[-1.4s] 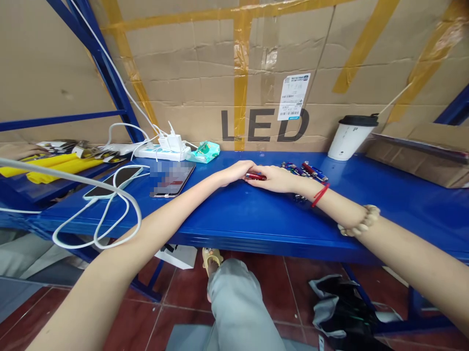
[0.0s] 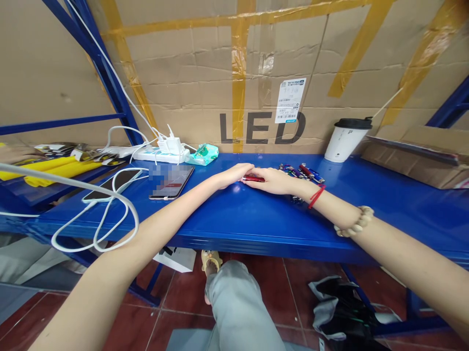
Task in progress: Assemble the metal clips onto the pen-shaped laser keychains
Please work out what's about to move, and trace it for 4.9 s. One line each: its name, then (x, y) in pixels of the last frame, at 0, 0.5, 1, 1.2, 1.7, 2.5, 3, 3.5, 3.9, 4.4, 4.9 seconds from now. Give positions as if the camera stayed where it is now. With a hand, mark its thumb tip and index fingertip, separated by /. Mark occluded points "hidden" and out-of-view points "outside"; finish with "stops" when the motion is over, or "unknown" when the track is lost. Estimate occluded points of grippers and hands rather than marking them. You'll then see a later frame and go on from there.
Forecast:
left hand: (253, 167)/(254, 175) (253, 167)/(255, 175) (253, 167)/(253, 175) (253, 167)/(252, 175) (255, 166)/(254, 176) (255, 167)/(255, 176) (254, 165)/(252, 176) (256, 163)/(254, 180) (257, 164)/(253, 182) stops

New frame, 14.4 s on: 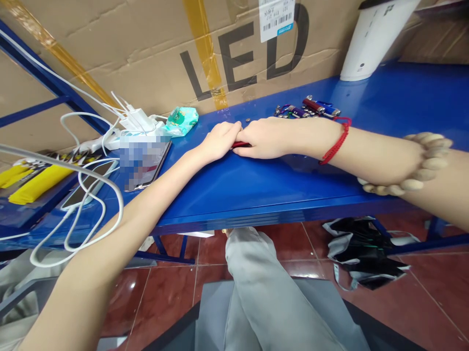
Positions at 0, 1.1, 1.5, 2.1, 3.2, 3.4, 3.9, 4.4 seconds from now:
red pen-shaped laser keychain: (241, 144) hidden hidden (231, 130) (233, 125) (232, 120) (236, 121) (234, 125)

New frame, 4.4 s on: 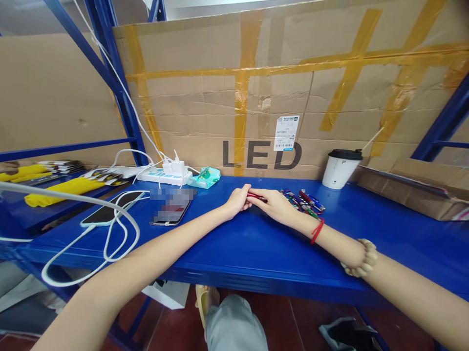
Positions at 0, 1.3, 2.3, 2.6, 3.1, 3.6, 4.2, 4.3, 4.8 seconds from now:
red pen-shaped laser keychain: (256, 196) (257, 202) (257, 202) (258, 203) stops
left hand: (249, 185)/(251, 201) (252, 187)/(250, 207) (254, 187)/(249, 209) (254, 187)/(252, 209) (254, 188)/(250, 211) (254, 188)/(253, 212) stops
right hand: (249, 198)/(241, 195) (249, 204)/(248, 207) (250, 206)/(249, 208) (251, 207)/(250, 209) (250, 207)/(247, 206) (250, 207)/(248, 207) (250, 208)/(248, 208) stops

